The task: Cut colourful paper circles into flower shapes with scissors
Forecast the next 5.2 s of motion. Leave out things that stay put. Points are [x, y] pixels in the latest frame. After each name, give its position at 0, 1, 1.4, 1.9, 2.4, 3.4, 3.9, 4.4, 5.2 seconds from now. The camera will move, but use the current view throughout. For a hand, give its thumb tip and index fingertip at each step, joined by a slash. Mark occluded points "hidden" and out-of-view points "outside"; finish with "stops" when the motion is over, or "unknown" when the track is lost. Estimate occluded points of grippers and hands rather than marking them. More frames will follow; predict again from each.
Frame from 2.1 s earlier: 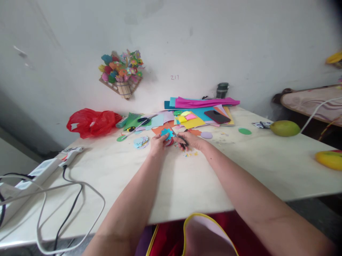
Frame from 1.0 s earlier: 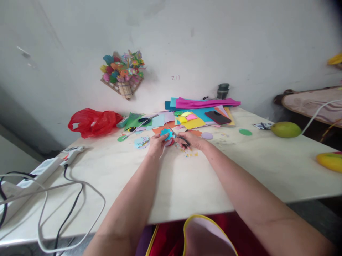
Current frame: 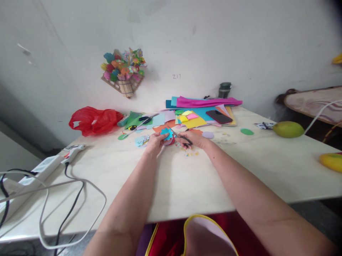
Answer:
right hand: [173, 143]/[179, 142] [173, 143]/[179, 142] [174, 145]/[180, 144] [176, 146]/[182, 145] [177, 146]/[182, 145] [177, 146]/[183, 145] [177, 146]/[183, 145] [178, 147]/[183, 146] [180, 148]/[183, 147]

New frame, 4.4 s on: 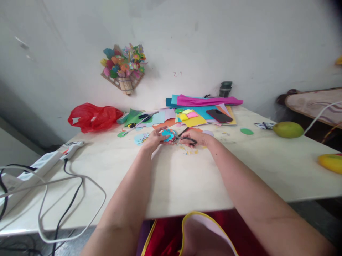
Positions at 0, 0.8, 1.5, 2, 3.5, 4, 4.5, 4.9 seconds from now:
left hand: [172, 137]/[168, 127] [171, 138]/[170, 128] [171, 139]/[171, 129] [170, 138]/[171, 128] [171, 136]/[171, 134] [171, 136]/[172, 133] [173, 132]/[170, 131] [172, 130]/[168, 131]
right hand: [177, 146]/[183, 144] [180, 146]/[182, 145] [180, 146]/[182, 146] [180, 146]/[182, 146] [180, 143]/[182, 142] [178, 142]/[180, 141] [173, 137]/[177, 140] [171, 135]/[175, 139]

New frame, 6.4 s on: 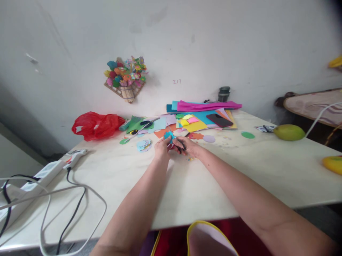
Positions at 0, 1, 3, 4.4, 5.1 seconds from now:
black-handled scissors: [178, 143] [178, 143] [178, 143] [183, 135] [185, 133]
blue-topped stack of paper flower cutouts: [169, 137] [168, 137] [167, 138] [176, 143] [171, 137]
left hand: [172, 135]/[169, 138] [170, 136]/[167, 138] [169, 138]/[166, 137] [180, 144]/[177, 143] [173, 135]/[169, 139]
right hand: [168, 142]/[174, 145] [167, 143]/[174, 145] [166, 146]/[173, 145] [176, 139]/[179, 133] [175, 133]/[180, 133]

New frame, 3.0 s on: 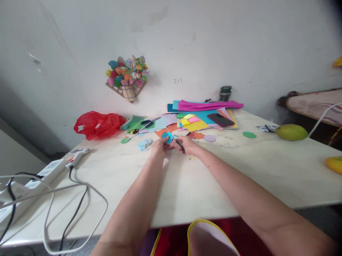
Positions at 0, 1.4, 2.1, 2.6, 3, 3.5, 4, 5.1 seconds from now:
black-handled scissors: [178, 143] [183, 134] [186, 132] [179, 140] stops
blue-topped stack of paper flower cutouts: [168, 137] [177, 143] [171, 137] [167, 135] stops
left hand: [169, 137]/[166, 137] [181, 144]/[177, 142] [174, 134]/[170, 138] [169, 133]/[166, 136] stops
right hand: [166, 145]/[174, 144] [176, 139]/[179, 132] [176, 133]/[181, 132] [171, 139]/[176, 143] [169, 141]/[176, 143] stops

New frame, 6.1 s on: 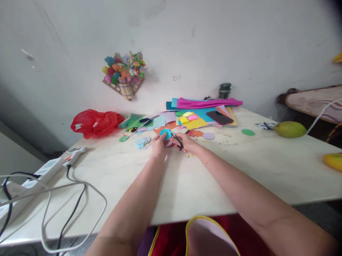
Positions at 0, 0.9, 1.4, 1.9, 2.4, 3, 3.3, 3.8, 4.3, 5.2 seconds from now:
black-handled scissors: [177, 139] [183, 131] [182, 132] [183, 130] [180, 135] [178, 138] stops
blue-topped stack of paper flower cutouts: [166, 134] [178, 144] [177, 144] [174, 139] [165, 132] stops
left hand: [169, 131]/[165, 134] [181, 143]/[177, 143] [181, 143]/[178, 143] [178, 139]/[176, 138] [168, 130]/[165, 132] stops
right hand: [166, 140]/[173, 141] [177, 139]/[178, 130] [177, 138]/[177, 131] [175, 134]/[179, 129] [171, 136]/[178, 140] [169, 141]/[176, 144] [169, 141]/[176, 144] [169, 141]/[176, 144] [168, 143]/[177, 144] [168, 145]/[177, 145]

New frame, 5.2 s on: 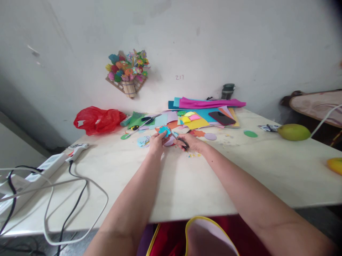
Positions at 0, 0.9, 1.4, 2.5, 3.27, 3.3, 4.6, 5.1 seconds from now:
right hand: [169, 144]/[178, 144] [170, 144]/[178, 144] [170, 144]/[178, 144] [170, 143]/[178, 144] [171, 144]/[178, 143] [171, 144]/[178, 143] [172, 141]/[178, 142] [173, 138]/[178, 140]

